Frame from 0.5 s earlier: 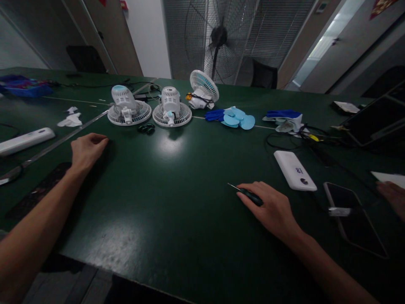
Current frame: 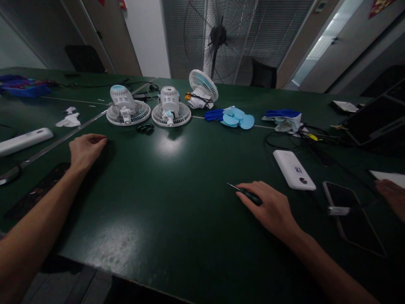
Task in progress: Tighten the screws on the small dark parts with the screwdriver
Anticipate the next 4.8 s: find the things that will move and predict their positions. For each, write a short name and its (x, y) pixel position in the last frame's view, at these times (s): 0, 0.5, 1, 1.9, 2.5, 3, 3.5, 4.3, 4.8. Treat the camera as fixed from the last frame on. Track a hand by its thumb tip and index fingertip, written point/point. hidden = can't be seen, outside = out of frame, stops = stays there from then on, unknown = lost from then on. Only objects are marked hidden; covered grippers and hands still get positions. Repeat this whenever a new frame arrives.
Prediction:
dark-handled screwdriver: (247, 194) (247, 194) (247, 194) (246, 194) (247, 195) (247, 195) (246, 205) (241, 218) (242, 218)
small black plastic casing: (108, 140) (108, 140) (105, 142) (136, 151) (148, 150) (149, 151) (218, 206) (207, 208) (207, 207)
left hand: (108, 141)/(105, 139) (108, 141)/(105, 139) (105, 142)/(100, 140) (136, 152)/(135, 149) (149, 151)/(147, 148) (150, 151)/(149, 149) (214, 212)/(222, 209) (217, 214)/(224, 211) (218, 214)/(224, 211)
right hand: (242, 196)/(238, 187) (242, 196)/(238, 187) (242, 196)/(238, 188) (242, 196)/(238, 188) (242, 196)/(237, 188) (242, 196)/(238, 188) (239, 205)/(232, 196) (240, 219)/(231, 212) (239, 219)/(232, 213)

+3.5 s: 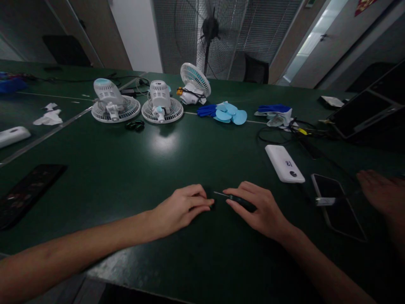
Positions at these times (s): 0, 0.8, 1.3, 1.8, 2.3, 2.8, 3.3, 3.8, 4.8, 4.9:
dark-handled screwdriver: (238, 200) (233, 213) (233, 213) (232, 214) (229, 215) (230, 213) (231, 205) (228, 205) (237, 201) (238, 202)
small black plastic casing: (210, 203) (198, 205) (199, 204) (198, 205) (199, 204) (198, 205) (201, 198) (200, 198) (206, 200) (189, 186)
tiny green circuit board: hidden (208, 207) (208, 207) (208, 207) (208, 206) (207, 202) (206, 199) (208, 198) hidden hidden
left hand: (206, 209)/(214, 205) (209, 211)/(216, 207) (210, 211)/(216, 207) (210, 211)/(215, 208) (210, 211)/(214, 207) (209, 209)/(216, 207) (204, 205)/(213, 196) (203, 202)/(212, 194) (187, 220)/(210, 210) (172, 202)/(191, 192)
right hand: (231, 201)/(224, 193) (232, 215)/(223, 208) (231, 215)/(224, 209) (229, 215)/(222, 208) (225, 217)/(218, 212) (226, 215)/(217, 209) (225, 209)/(221, 200) (222, 208)/(218, 201) (227, 205)/(223, 195) (229, 204)/(224, 195)

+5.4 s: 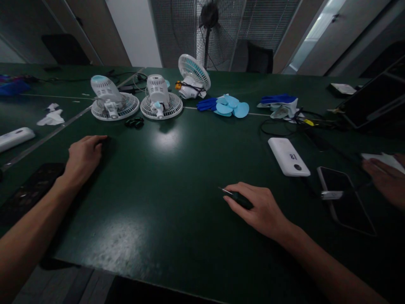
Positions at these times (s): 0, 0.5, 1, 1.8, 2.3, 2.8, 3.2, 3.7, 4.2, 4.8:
dark-handled screwdriver: (237, 198) (237, 197) (236, 198) (235, 199) (236, 199) (235, 198) (235, 196) (234, 213) (231, 215) (230, 214)
small black plastic casing: hidden hidden hidden hidden hidden (137, 121) (156, 138) (199, 210) stops
left hand: (104, 145)/(106, 137) (92, 149)/(97, 134) (92, 143)/(90, 133) (97, 149)/(94, 148) (100, 147)/(97, 144) (142, 124)/(135, 120) (161, 143)/(159, 140) (208, 217)/(210, 211) (207, 216)/(207, 211) (207, 215)/(206, 211)
right hand: (229, 200)/(223, 191) (229, 201)/(223, 193) (228, 201)/(223, 193) (228, 202)/(222, 194) (228, 202)/(222, 194) (228, 201)/(222, 193) (228, 200)/(226, 194) (230, 214)/(225, 211) (227, 214)/(222, 213) (226, 213)/(220, 212)

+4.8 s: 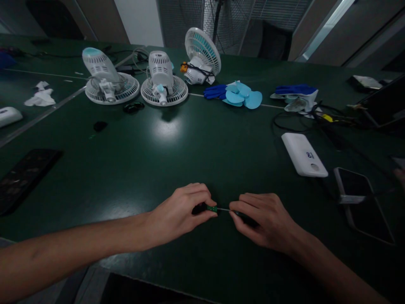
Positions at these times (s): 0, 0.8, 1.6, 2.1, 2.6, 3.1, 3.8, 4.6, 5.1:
dark-handled screwdriver: (240, 215) (241, 215) (239, 215) (240, 216) (244, 208) (244, 205) stops
small black plastic casing: (202, 208) (202, 209) (202, 209) (202, 208) (204, 208) (198, 202) (204, 191) (192, 176) (193, 177)
tiny green circuit board: (213, 209) (212, 208) (212, 209) (212, 208) (214, 208) (213, 207) hidden hidden (193, 169)
left hand: (215, 216)/(214, 210) (215, 215)/(214, 211) (215, 215)/(216, 211) (215, 216)/(214, 209) (217, 217)/(216, 209) (216, 213)/(214, 212) (192, 168)/(198, 165) (196, 185)/(196, 174) (186, 166)/(192, 165)
right hand: (235, 214)/(229, 212) (234, 214)/(228, 212) (233, 214)/(228, 213) (234, 215)/(227, 214) (236, 208)/(231, 207) (237, 206)/(234, 205) (238, 204)/(232, 202) stops

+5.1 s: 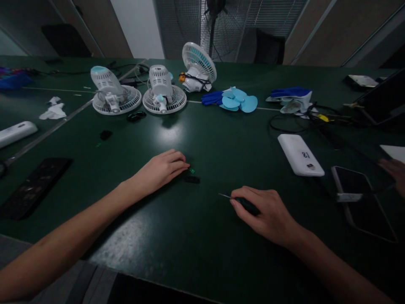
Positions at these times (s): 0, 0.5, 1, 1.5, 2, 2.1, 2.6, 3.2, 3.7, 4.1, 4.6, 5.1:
small black plastic casing: (192, 180) (192, 180) (192, 181) (116, 141) (119, 140) (119, 140) (119, 140) (119, 140) (120, 139) (120, 139) (129, 124) (131, 124)
tiny green circuit board: (192, 171) (173, 156) (156, 143) (156, 143) hidden hidden hidden hidden (121, 136) hidden hidden hidden
left hand: (186, 169)/(191, 168) (164, 169)/(171, 159) (181, 179)/(188, 163) (122, 143)/(122, 137) (152, 152)/(157, 150) (144, 152)/(149, 149) (105, 131)/(106, 126) (114, 137)/(114, 131) (121, 141)/(118, 130) (121, 140)/(117, 130) (131, 130)/(127, 119) (99, 146)/(95, 144)

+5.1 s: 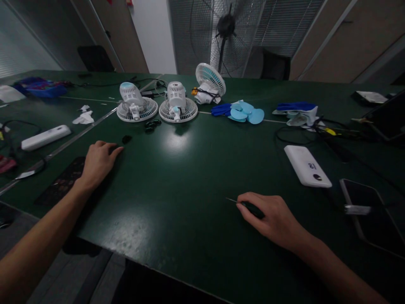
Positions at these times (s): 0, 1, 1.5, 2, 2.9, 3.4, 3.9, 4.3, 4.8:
dark-handled screwdriver: (247, 206) (247, 206) (246, 206) (247, 207) (247, 207) (247, 207) (247, 207) (250, 215) (248, 214)
small black plastic casing: (127, 139) (127, 138) (128, 138) (127, 138) (127, 137) (140, 128) hidden hidden hidden
small black casing with green board: hidden hidden hidden hidden hidden hidden (148, 132) (216, 204) (215, 203)
left hand: (123, 148)/(118, 146) (126, 138)/(123, 135) (127, 138)/(123, 136) (123, 138)/(120, 133) (126, 139)/(126, 135) (141, 130)/(138, 121) (152, 136)/(151, 134) (221, 212)/(223, 204) (222, 211)/(224, 205)

